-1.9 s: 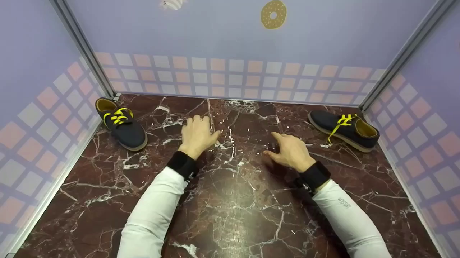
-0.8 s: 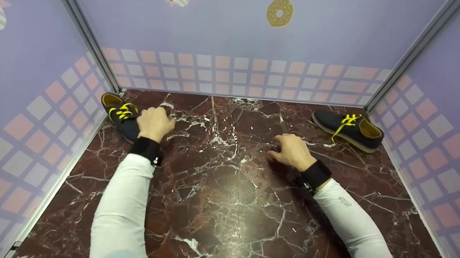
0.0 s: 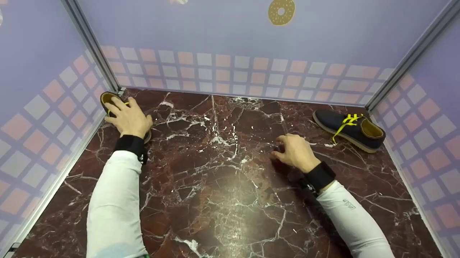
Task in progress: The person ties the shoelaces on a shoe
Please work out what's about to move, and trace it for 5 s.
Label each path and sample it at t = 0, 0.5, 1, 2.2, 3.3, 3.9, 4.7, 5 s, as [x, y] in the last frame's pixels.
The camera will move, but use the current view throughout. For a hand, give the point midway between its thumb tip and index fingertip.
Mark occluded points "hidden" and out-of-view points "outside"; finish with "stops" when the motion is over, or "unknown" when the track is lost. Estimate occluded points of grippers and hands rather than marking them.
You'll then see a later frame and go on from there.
dark navy shoe with yellow laces: [124, 117] [125, 116] [125, 117] [152, 116] [192, 120] [207, 123] [229, 131] [235, 135]
yellow shoelace: [121, 109] [121, 107] [125, 108] [151, 107] [193, 110] [209, 114] [230, 126] [237, 131]
left hand: [138, 104] [135, 109] [135, 112] [158, 113] [194, 118] [204, 122] [222, 131] [228, 136]
right hand: [273, 144] [273, 145] [273, 147] [272, 147] [266, 146] [262, 144] stops

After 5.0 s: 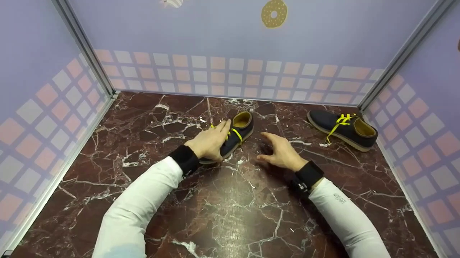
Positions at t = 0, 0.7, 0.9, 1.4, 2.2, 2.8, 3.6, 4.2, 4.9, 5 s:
dark navy shoe with yellow laces: [231, 136] [244, 146] [245, 147] [244, 147] [240, 151] stops
yellow shoelace: [233, 133] [247, 143] [248, 143] [243, 141] [236, 139] [241, 140] stops
left hand: [224, 137] [236, 147] [237, 148] [233, 143] [222, 133] [231, 130] [224, 136] [231, 146] [233, 140] [231, 136]
right hand: [257, 142] [262, 133] [261, 132] [261, 136] [252, 150] [247, 155] [259, 142] [251, 144] stops

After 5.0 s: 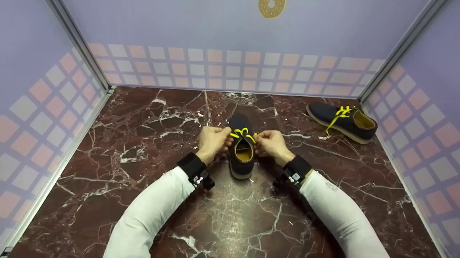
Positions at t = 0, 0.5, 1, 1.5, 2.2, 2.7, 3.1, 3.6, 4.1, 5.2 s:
yellow shoelace: [241, 133] [240, 129] [243, 129] [243, 130] [246, 123] stops
left hand: [229, 130] [227, 119] [232, 111] [240, 112] [249, 115] [245, 116] [243, 114] stops
right hand: [251, 136] [262, 117] [262, 110] [256, 110] [246, 104] [242, 103] [247, 107] [252, 115] [244, 123] [238, 116]

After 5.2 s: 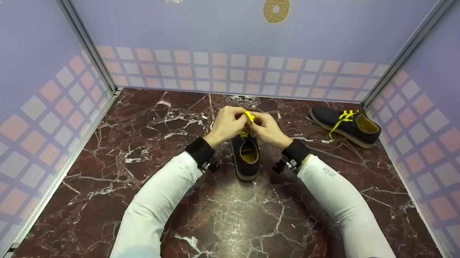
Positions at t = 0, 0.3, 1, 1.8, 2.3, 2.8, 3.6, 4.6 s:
yellow shoelace: [247, 123] [247, 123] [244, 122] [246, 127] [245, 134] stops
left hand: [247, 115] [246, 115] [237, 106] [227, 108] [215, 113] [208, 120] [232, 113] [235, 142]
right hand: [241, 119] [245, 117] [252, 105] [267, 102] [273, 108] [278, 117] [264, 116] [255, 137]

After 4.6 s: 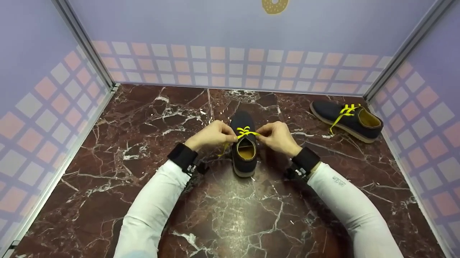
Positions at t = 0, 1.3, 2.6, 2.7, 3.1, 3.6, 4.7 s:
left hand: [234, 138] [242, 124] stops
right hand: [253, 133] [253, 133] [256, 120] [255, 118] [251, 111] [237, 104] [236, 115]

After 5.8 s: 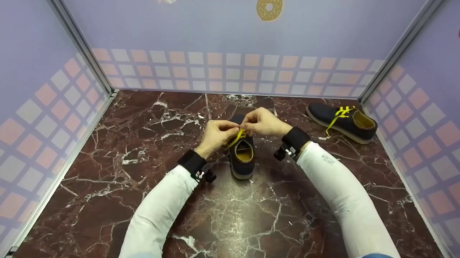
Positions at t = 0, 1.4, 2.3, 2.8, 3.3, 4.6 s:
left hand: [237, 126] [229, 130] [247, 132] [254, 139] [241, 124] [241, 128]

